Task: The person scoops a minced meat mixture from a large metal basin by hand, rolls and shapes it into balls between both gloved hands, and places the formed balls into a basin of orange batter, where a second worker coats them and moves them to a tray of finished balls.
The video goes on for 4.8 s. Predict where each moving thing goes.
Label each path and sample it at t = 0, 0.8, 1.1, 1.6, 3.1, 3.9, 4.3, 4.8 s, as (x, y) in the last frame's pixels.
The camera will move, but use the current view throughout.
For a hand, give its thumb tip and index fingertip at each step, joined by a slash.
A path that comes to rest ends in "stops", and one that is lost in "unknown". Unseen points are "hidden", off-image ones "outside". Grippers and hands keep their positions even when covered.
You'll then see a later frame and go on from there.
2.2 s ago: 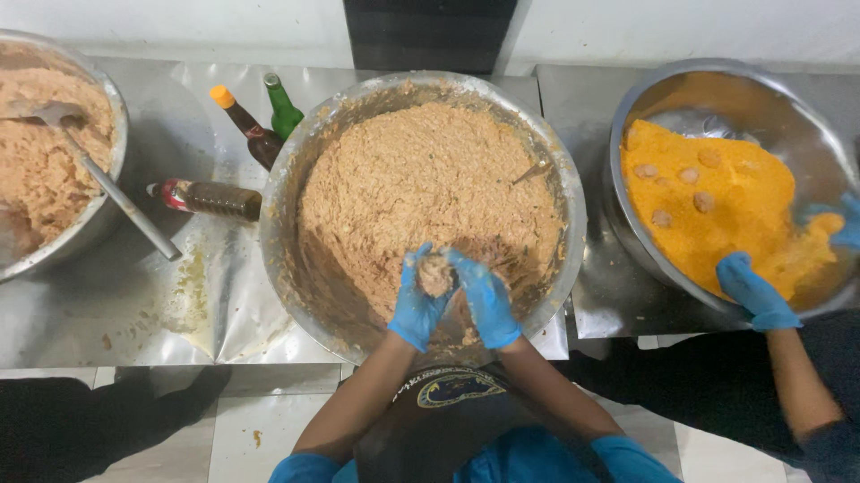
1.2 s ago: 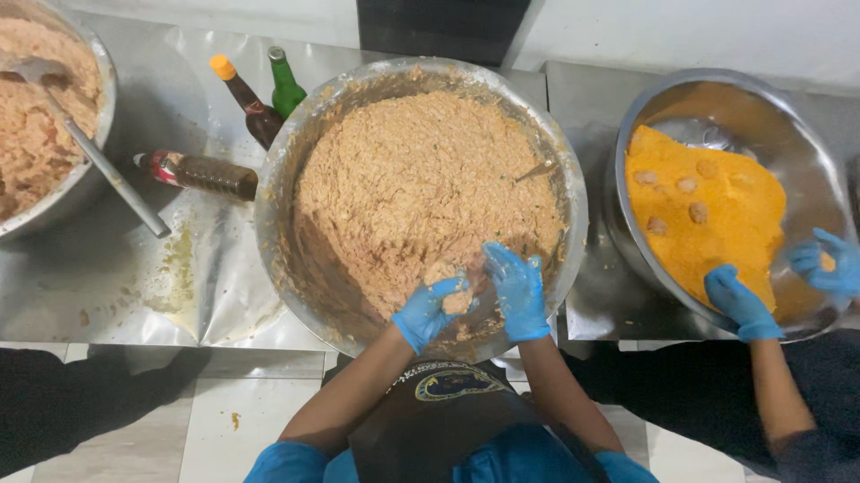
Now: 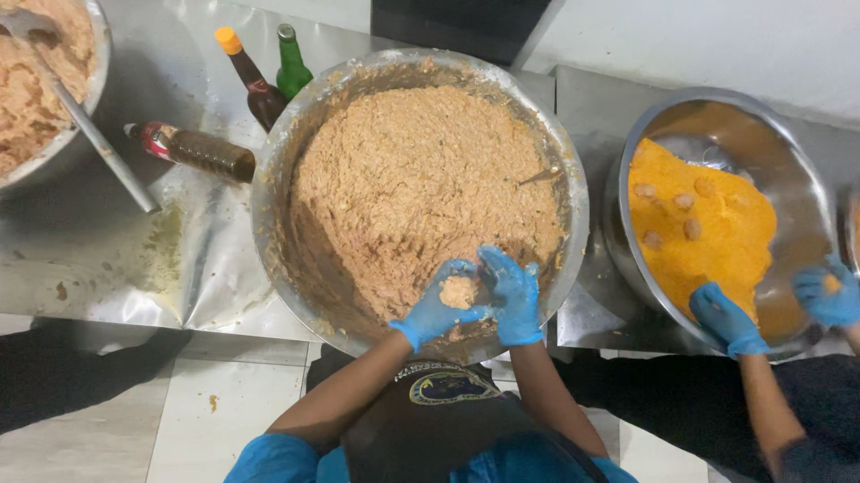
large lump of minced meat: (458, 291) (454, 290) (452, 290) (455, 291) (419, 290) (442, 287) (451, 293) (470, 304)
small meatball: hidden hidden hidden hidden (641, 286) (668, 283) stops
left hand: (483, 311)/(473, 271) (479, 308)/(466, 264) (477, 302)/(467, 268) (468, 306)/(474, 287) (425, 279)/(424, 265) (469, 300)/(465, 282) (482, 305)/(471, 280) (489, 320)/(488, 306)
right hand: (534, 265)/(494, 250) (531, 263)/(489, 250) (531, 264)/(490, 250) (508, 264)/(468, 256) (634, 267)/(643, 257) (595, 264)/(589, 245) (594, 263)/(585, 245) (528, 274)/(500, 261)

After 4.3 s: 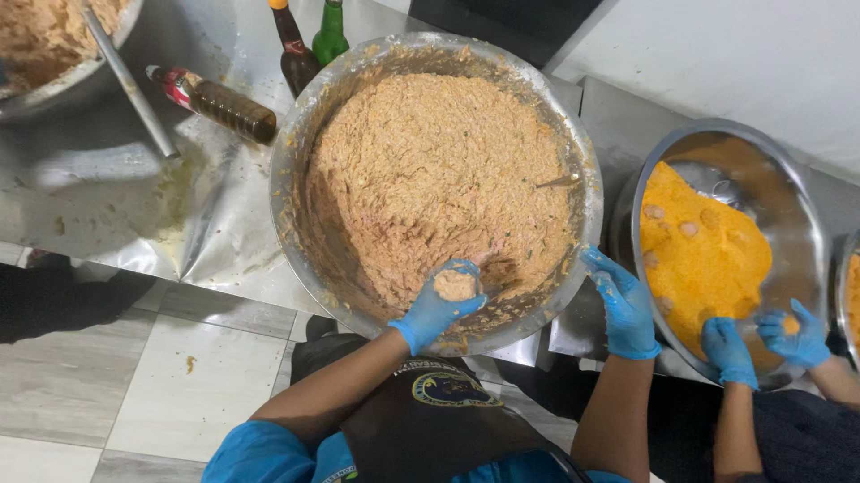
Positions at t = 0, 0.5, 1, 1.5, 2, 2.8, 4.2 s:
large lump of minced meat: (454, 284) (467, 299) (479, 335) (422, 289) (421, 282) (457, 295) (429, 289)
small meatball: hidden hidden hidden (597, 264) (649, 287) hidden hidden
left hand: (483, 300)/(475, 274) (484, 317)/(485, 304) (470, 271)/(500, 321) (412, 268)/(427, 273) (430, 289)/(432, 277) (479, 314)/(476, 297) (437, 285)/(440, 280)
right hand: (598, 275)/(591, 256) (534, 276)/(507, 259) (475, 261)/(438, 276) (587, 265)/(585, 255) (637, 276)/(639, 272) (641, 270)/(638, 254) (642, 268)/(641, 258)

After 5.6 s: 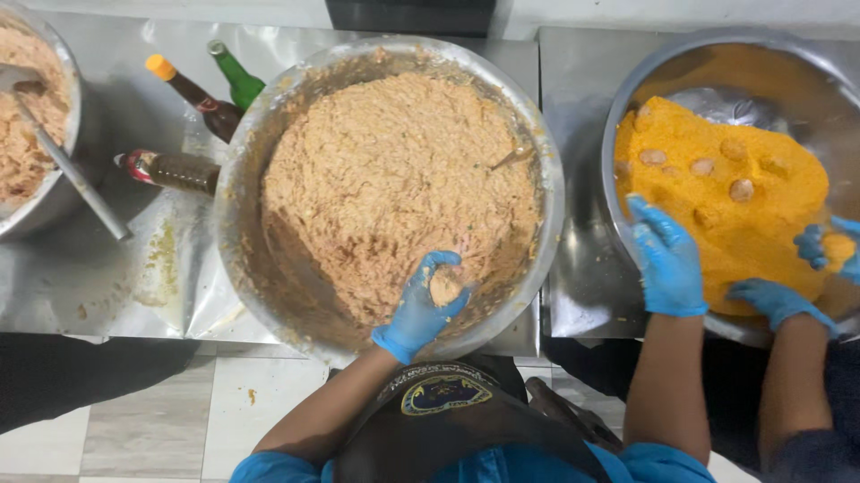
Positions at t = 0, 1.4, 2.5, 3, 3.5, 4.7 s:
large lump of minced meat: (445, 284) (406, 321) hidden hidden hidden hidden
left hand: (467, 291)/(456, 261) (417, 307)/(431, 303) (375, 265)/(385, 262) (342, 253)/(355, 248) (325, 261)/(339, 254) (343, 257)/(357, 251)
right hand: (639, 231)/(637, 207) (500, 261)/(484, 255) (633, 237)/(632, 215) (434, 278)/(429, 260) (449, 231)/(446, 208) (426, 283)/(425, 269)

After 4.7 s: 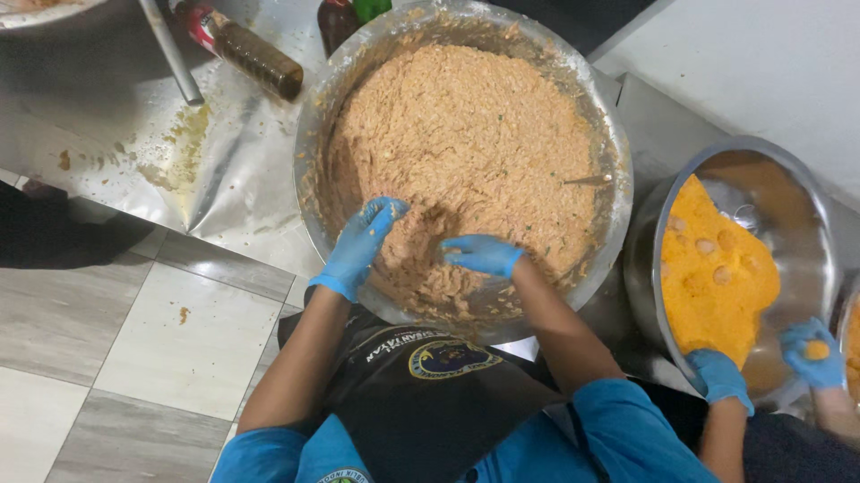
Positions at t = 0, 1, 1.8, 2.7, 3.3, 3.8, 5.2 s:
left hand: (394, 210)/(404, 209) (402, 216)/(413, 213) (439, 221)/(449, 225) (429, 215)/(442, 222) (431, 216)/(443, 220) (433, 217)/(445, 224) (454, 197)/(459, 174)
right hand: (445, 262)/(441, 248) (434, 305)/(426, 283) (481, 256)/(475, 239) (471, 259)/(468, 246) (474, 250)/(467, 240) (479, 249)/(473, 239) (500, 208)/(476, 194)

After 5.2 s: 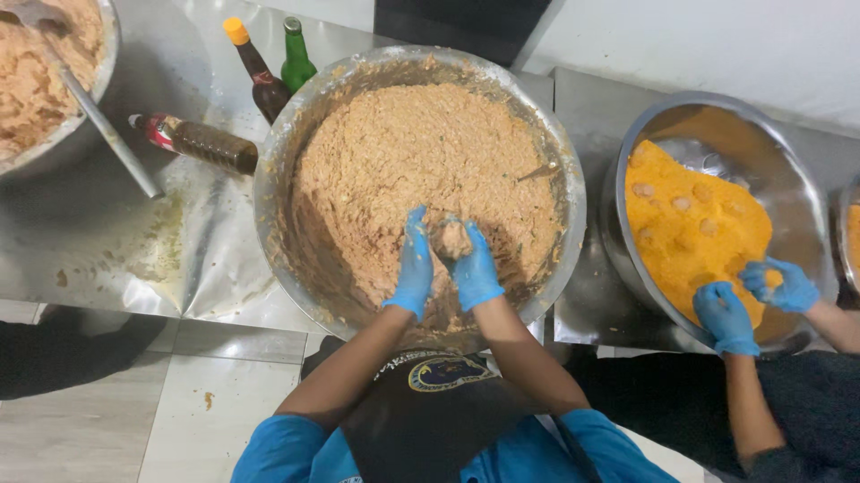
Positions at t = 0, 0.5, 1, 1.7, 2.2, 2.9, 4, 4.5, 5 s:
large lump of minced meat: (456, 239) (452, 246) (433, 242) (454, 240) (430, 235) (458, 241) (457, 242) (442, 234) (442, 235)
left hand: (419, 221)/(421, 199) (439, 220)/(452, 224) (411, 207)/(440, 210) (422, 215)/(456, 215) (403, 207)/(425, 206) (416, 218)/(441, 206) (420, 226)/(452, 207) (407, 218)/(432, 210) (409, 220)/(440, 204)
right hand: (469, 220)/(445, 213) (466, 228)/(446, 225) (470, 223)/(454, 213) (486, 218)/(462, 206) (498, 219)/(473, 200) (485, 222)/(452, 209) (492, 221)/(462, 208) (486, 219)/(454, 204) (483, 218)/(451, 205)

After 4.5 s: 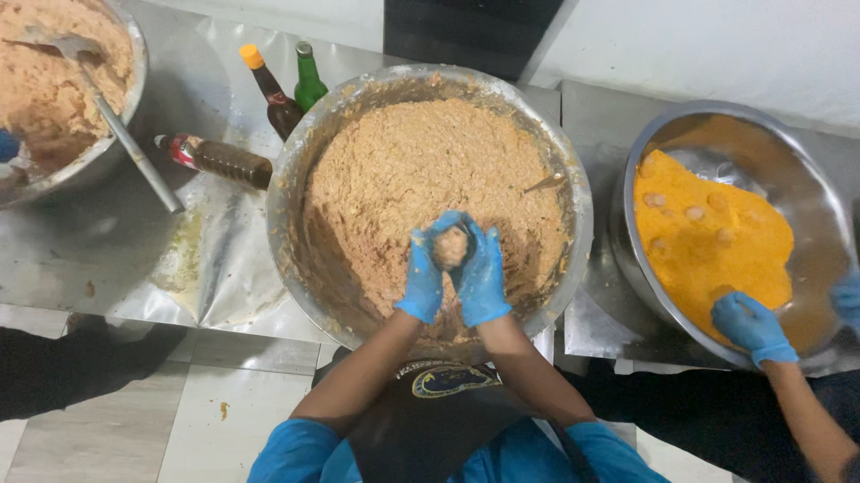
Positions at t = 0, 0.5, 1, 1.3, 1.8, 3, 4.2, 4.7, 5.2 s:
large lump of minced meat: (450, 246) (450, 246) (430, 252) (460, 251) (460, 247) (458, 258) (426, 253) (452, 268) (467, 279)
left hand: (415, 230)/(440, 223) (416, 232)/(448, 216) (395, 228)/(430, 222) (421, 235)/(437, 214) (410, 240)/(445, 222) (425, 247)/(453, 234) (437, 251)/(431, 239) (464, 263)/(467, 259) (484, 279)/(482, 271)
right hand: (493, 230)/(462, 216) (490, 229)/(459, 217) (482, 231)/(464, 216) (490, 230)/(453, 219) (486, 229)/(453, 219) (495, 235)/(454, 226) (499, 238)/(466, 217) (528, 234)/(488, 219) (545, 230)/(501, 214)

